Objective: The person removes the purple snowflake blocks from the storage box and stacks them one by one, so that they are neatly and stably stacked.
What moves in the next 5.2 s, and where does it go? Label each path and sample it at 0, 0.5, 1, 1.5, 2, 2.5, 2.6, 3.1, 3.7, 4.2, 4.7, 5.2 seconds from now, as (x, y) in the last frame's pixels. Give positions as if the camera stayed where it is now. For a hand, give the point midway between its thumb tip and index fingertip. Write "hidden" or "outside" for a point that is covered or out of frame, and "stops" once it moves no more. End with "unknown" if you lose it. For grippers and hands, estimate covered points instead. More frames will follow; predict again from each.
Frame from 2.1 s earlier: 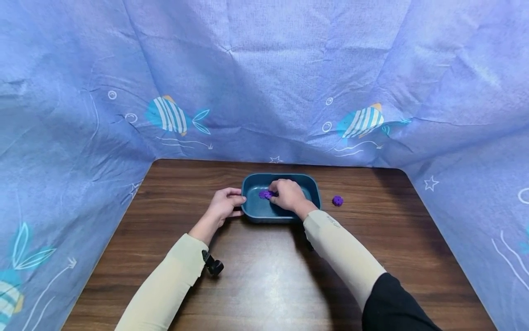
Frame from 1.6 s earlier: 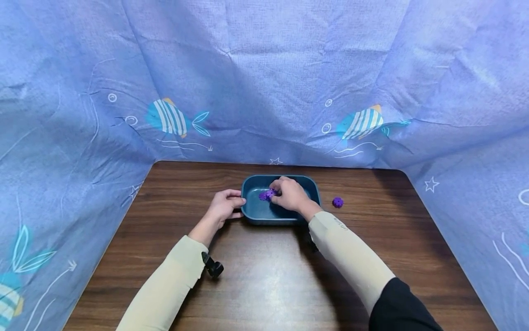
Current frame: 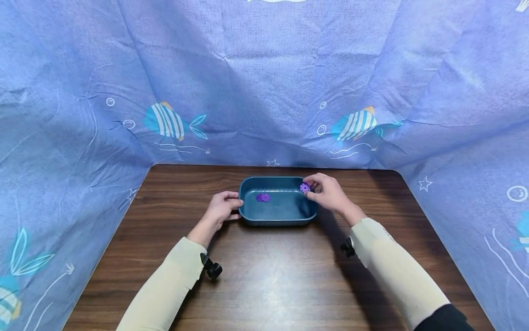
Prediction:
purple snowflake block: (305, 188) (320, 190) (331, 194) (336, 198) stops
right hand: (305, 189) (321, 192) (332, 195) (338, 200) (337, 202) (337, 202) (337, 202) (336, 202) (337, 192) (317, 186) (289, 187) (268, 195)

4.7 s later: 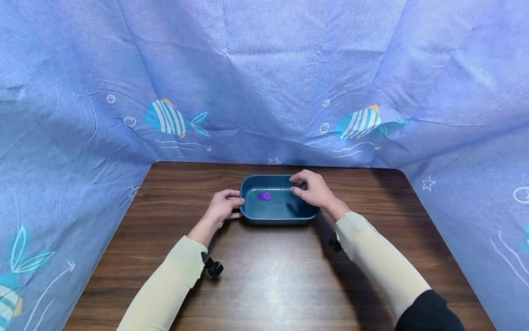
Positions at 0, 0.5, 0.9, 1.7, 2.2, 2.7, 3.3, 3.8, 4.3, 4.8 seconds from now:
purple snowflake block: (266, 196) (266, 196) (266, 196) (267, 195) (267, 196) (267, 195) (280, 189) (292, 185) (310, 185) (324, 187)
right hand: (291, 186) (270, 194) (264, 197) (264, 198) (265, 197) (267, 196) (278, 190) (291, 186) (310, 186) (324, 189)

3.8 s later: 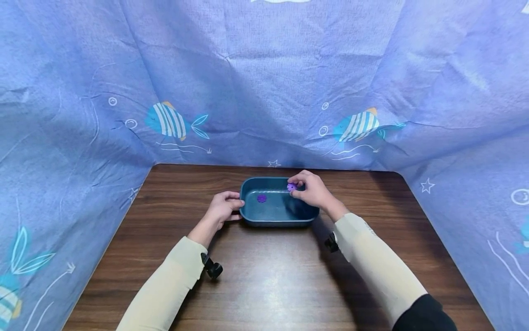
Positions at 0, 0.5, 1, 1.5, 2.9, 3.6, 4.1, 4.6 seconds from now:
purple snowflake block: (292, 187) (310, 187) (324, 190) (336, 195) (336, 203) stops
right hand: (290, 188) (309, 188) (324, 191) (336, 196) (337, 203) (336, 204) (337, 193) (307, 186)

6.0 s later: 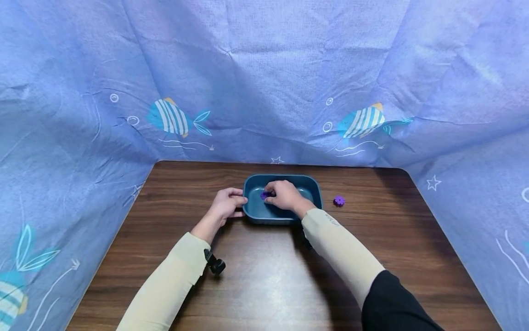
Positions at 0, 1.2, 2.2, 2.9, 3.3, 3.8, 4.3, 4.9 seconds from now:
purple snowflake block: (265, 196) (265, 195) (270, 195) (290, 187) (303, 186) (319, 187) (334, 190) (341, 195)
right hand: (264, 197) (262, 199) (268, 196) (289, 189) (303, 187) (320, 188) (335, 192) (344, 197)

